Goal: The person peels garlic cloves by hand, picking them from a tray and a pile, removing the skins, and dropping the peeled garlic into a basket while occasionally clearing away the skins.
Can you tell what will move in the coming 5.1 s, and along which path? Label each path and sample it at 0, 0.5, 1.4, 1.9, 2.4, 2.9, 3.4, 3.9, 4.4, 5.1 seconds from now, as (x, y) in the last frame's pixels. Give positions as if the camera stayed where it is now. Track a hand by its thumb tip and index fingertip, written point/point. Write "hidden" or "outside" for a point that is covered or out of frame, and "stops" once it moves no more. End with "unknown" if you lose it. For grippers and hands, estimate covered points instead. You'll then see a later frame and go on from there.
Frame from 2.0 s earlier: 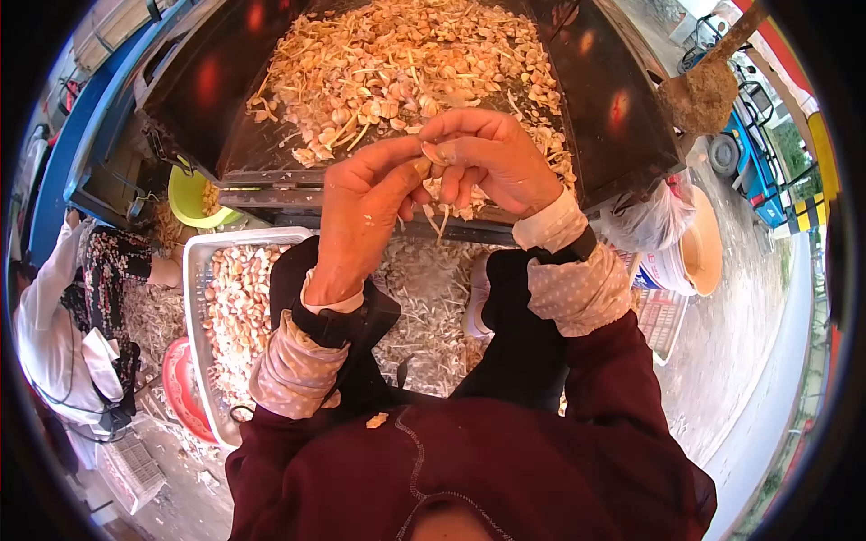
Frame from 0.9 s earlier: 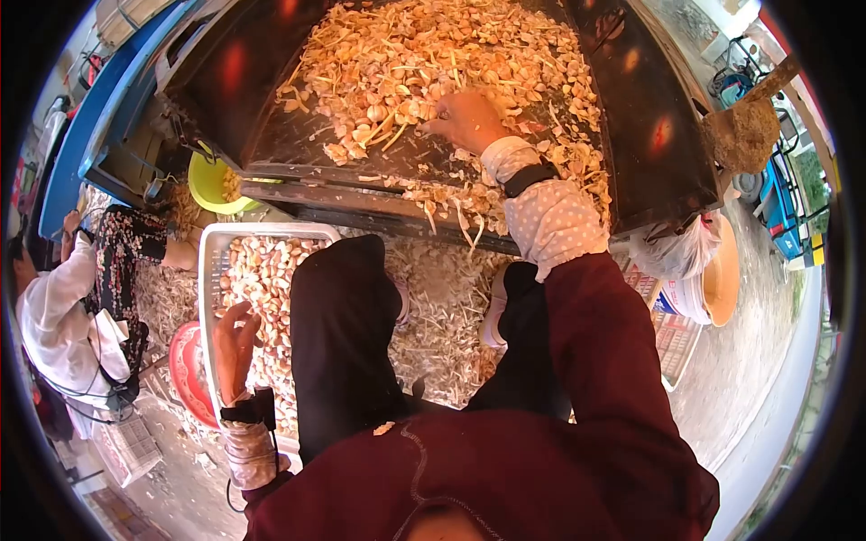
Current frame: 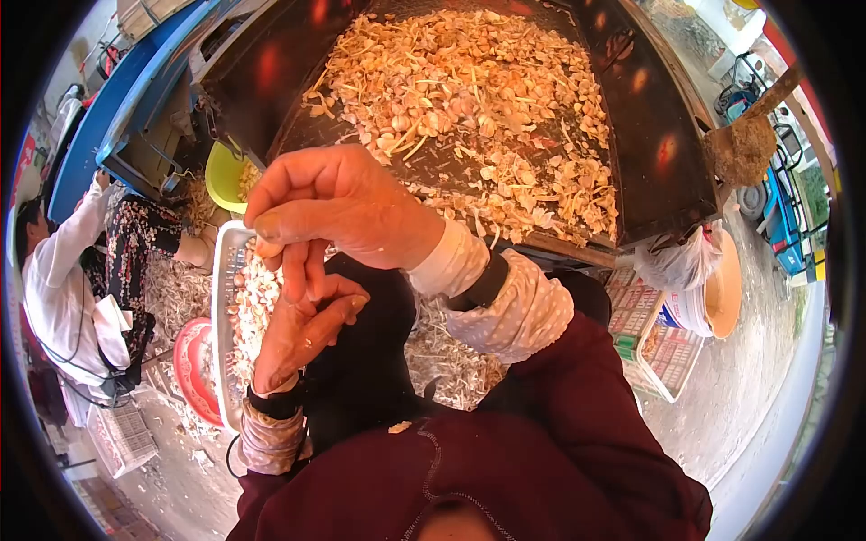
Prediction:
garlic piece with long dry stalk: hidden hidden hidden (379, 151) (422, 147) (427, 167) (464, 218) (490, 256) (495, 270) (492, 235)
left hand: (350, 298)/(359, 294) (350, 339)/(364, 335) (375, 339)/(383, 335) (370, 180)/(368, 158) (400, 185)/(404, 180) (420, 194)/(430, 197) (410, 237)/(419, 238) (474, 277)/(485, 281) (497, 272)/(504, 265) (488, 234)/(491, 231)
right hand: (269, 229)/(261, 226) outside (409, 139)/(390, 128) (401, 136)/(403, 136) (423, 166)/(424, 170) (446, 178)/(436, 182) (256, 292)/(261, 270) (491, 326)/(491, 317) (472, 361)/(471, 357) (453, 362)/(450, 360)

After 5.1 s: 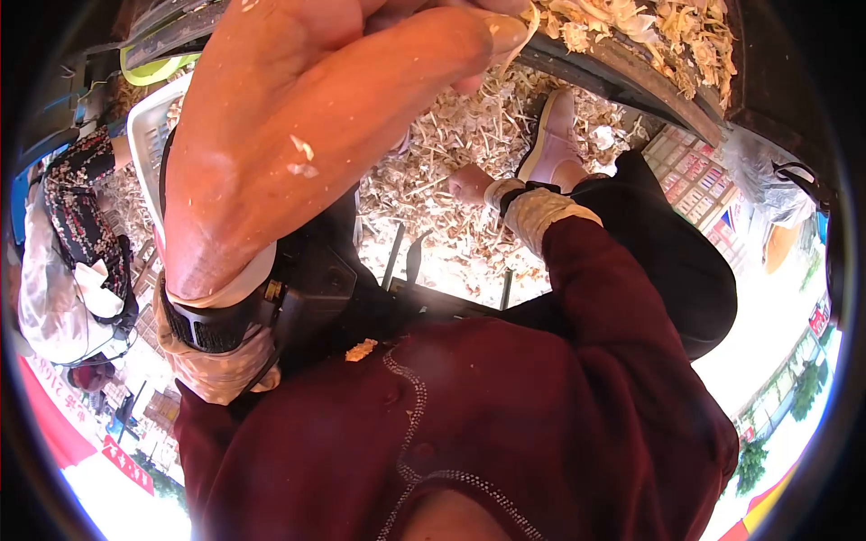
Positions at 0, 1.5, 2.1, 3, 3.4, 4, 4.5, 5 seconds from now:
garlic piece with long dry stalk: (522, 35) (511, 66) (511, 60) hidden hidden hidden hidden hidden
left hand: (506, 33)/(518, 22) outside (547, 197)/(540, 174) unknown
right hand: (458, 195)/(454, 191) (763, 302)/(764, 294) unknown

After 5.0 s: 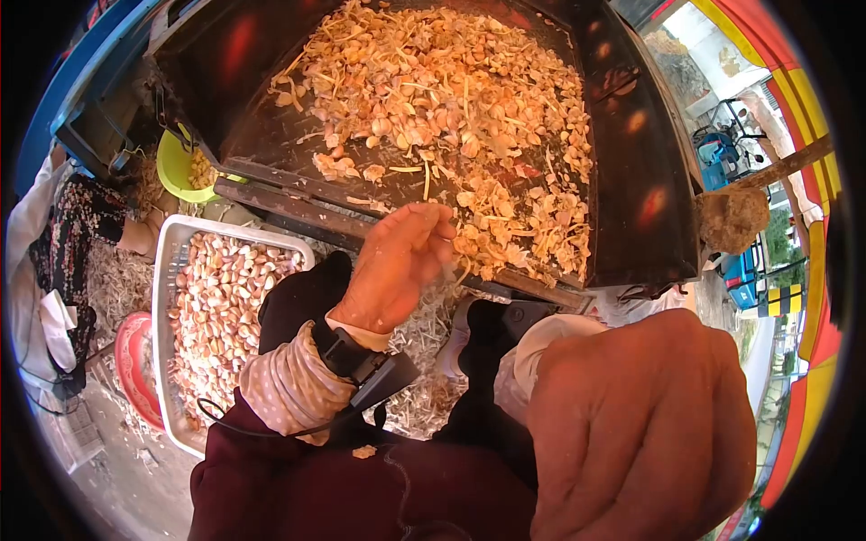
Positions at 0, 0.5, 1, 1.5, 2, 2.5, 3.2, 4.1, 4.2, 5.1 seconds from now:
orange-brown garlic clove: (415, 238) (417, 244) (411, 242) (412, 242) hidden hidden (422, 248) (431, 270) (429, 268) hidden
pale garlic clove: hidden hidden hidden hidden (453, 180) (490, 223) hidden hidden hidden hidden
left hand: (424, 212)/(445, 216) (414, 201)/(444, 217) (407, 204)/(432, 218) (409, 206)/(433, 221) (414, 189)/(423, 187) (456, 229)/(460, 230) (440, 208)/(448, 210) (434, 235)/(440, 246) (432, 233)/(436, 244) (466, 245)/(470, 236)
right hand: outside (452, 148)/(447, 144) (418, 156)/(415, 150) (377, 154)/(377, 149) (437, 153)/(432, 140) (482, 199)/(476, 182) (663, 347)/(665, 345) (338, 153)/(334, 146) (348, 154)/(346, 150) (482, 233)/(474, 226)

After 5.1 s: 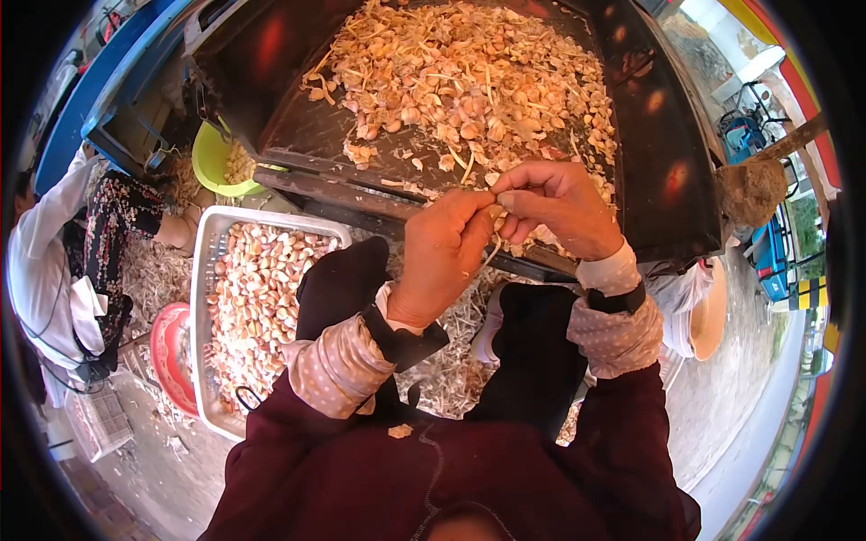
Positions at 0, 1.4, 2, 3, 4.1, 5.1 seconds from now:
orange-brown garlic clove: hidden (465, 243) (459, 242) (448, 192) (475, 205) (462, 231)
white-skinned garlic clove: hidden hidden hidden (495, 179) (517, 204) (483, 207)
left hand: (491, 210)/(494, 202) (462, 185)/(503, 218) (460, 194)/(490, 213) (482, 187)/(484, 162) (521, 214)/(523, 190) (484, 184)/(498, 202)
right hand: (505, 198)/(498, 194) (618, 485)/(562, 497) (519, 176)/(512, 166) (507, 158)/(488, 156) (526, 186)/(507, 180) (672, 491)/(654, 511)

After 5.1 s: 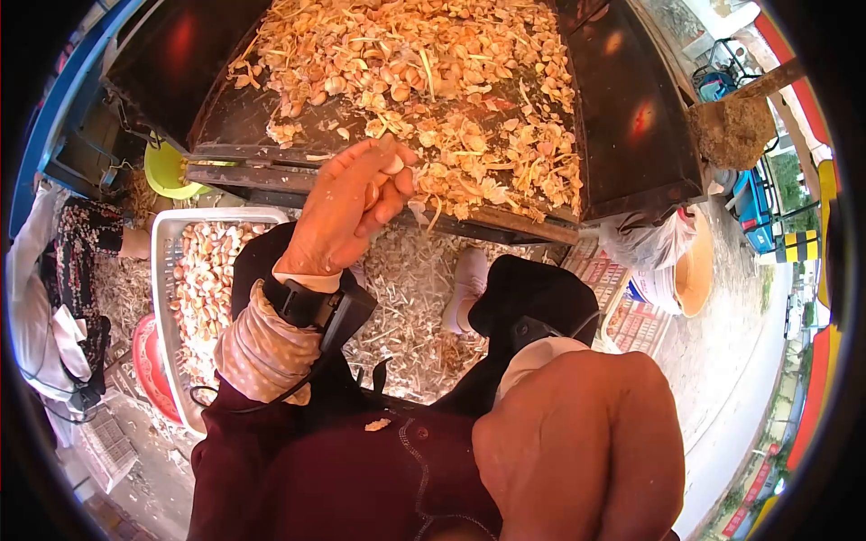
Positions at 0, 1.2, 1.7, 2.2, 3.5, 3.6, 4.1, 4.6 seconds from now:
tan garlic clove: hidden hidden hidden (377, 116) (327, 142) (327, 156) (304, 191) hidden
garlic clove with loose skin: hidden hidden hidden (400, 113) (376, 120) (387, 123) (387, 146) (406, 199)
left hand: (389, 139)/(411, 158) (205, 319)/(203, 312) (209, 242)/(217, 224) (379, 113)/(394, 109) (373, 129)/(372, 117) (372, 138)/(370, 123) (376, 175)/(362, 120) (384, 227)/(370, 159)
right hand: outside (492, 60)/(493, 61) (467, 83)/(464, 84) (400, 114)/(386, 108) (401, 122)/(383, 110) (402, 123)/(390, 112) (408, 152)/(398, 120) (418, 234)/(414, 174)

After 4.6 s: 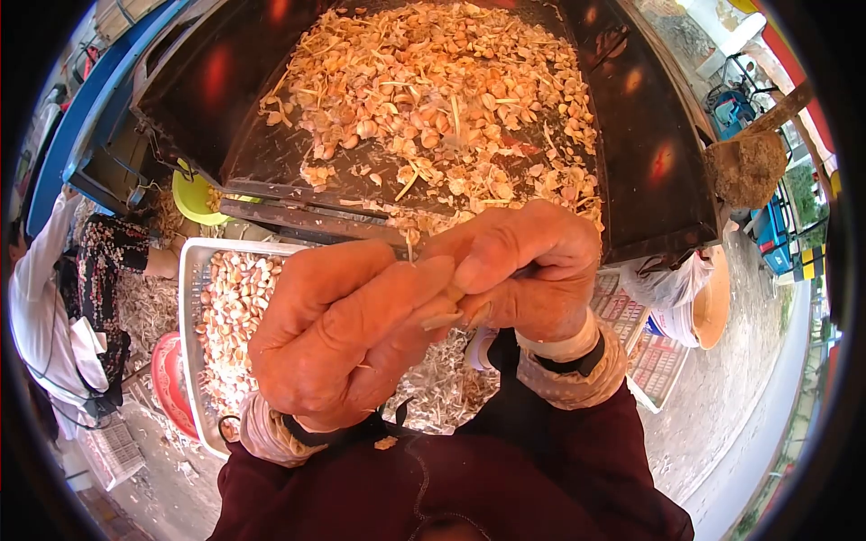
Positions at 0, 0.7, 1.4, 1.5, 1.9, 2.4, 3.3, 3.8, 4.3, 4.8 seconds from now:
tan garlic clove: hidden hidden hidden hidden hidden (366, 230) (410, 236) (391, 225) (242, 258) hidden
garlic clove with loose skin: (453, 289) (458, 307) (462, 325) (463, 328) hidden hidden hidden hidden hidden hidden
left hand: (431, 305)/(424, 258) (449, 492)/(478, 463) (479, 463)/(505, 467) (445, 333)/(452, 294) (352, 209)/(381, 205) (325, 193)/(378, 183) (399, 219)/(411, 214) (373, 213)/(391, 207) (233, 268)/(244, 245) (237, 324)/(243, 325)
right hand: (463, 319)/(462, 272) (508, 466)/(472, 457) (554, 453)/(567, 441) (474, 355)/(472, 321) (237, 325)/(204, 278) (373, 242)/(364, 220) (420, 230)/(416, 227) (428, 209)/(415, 207) (429, 253)/(426, 247) (489, 139)/(484, 133)

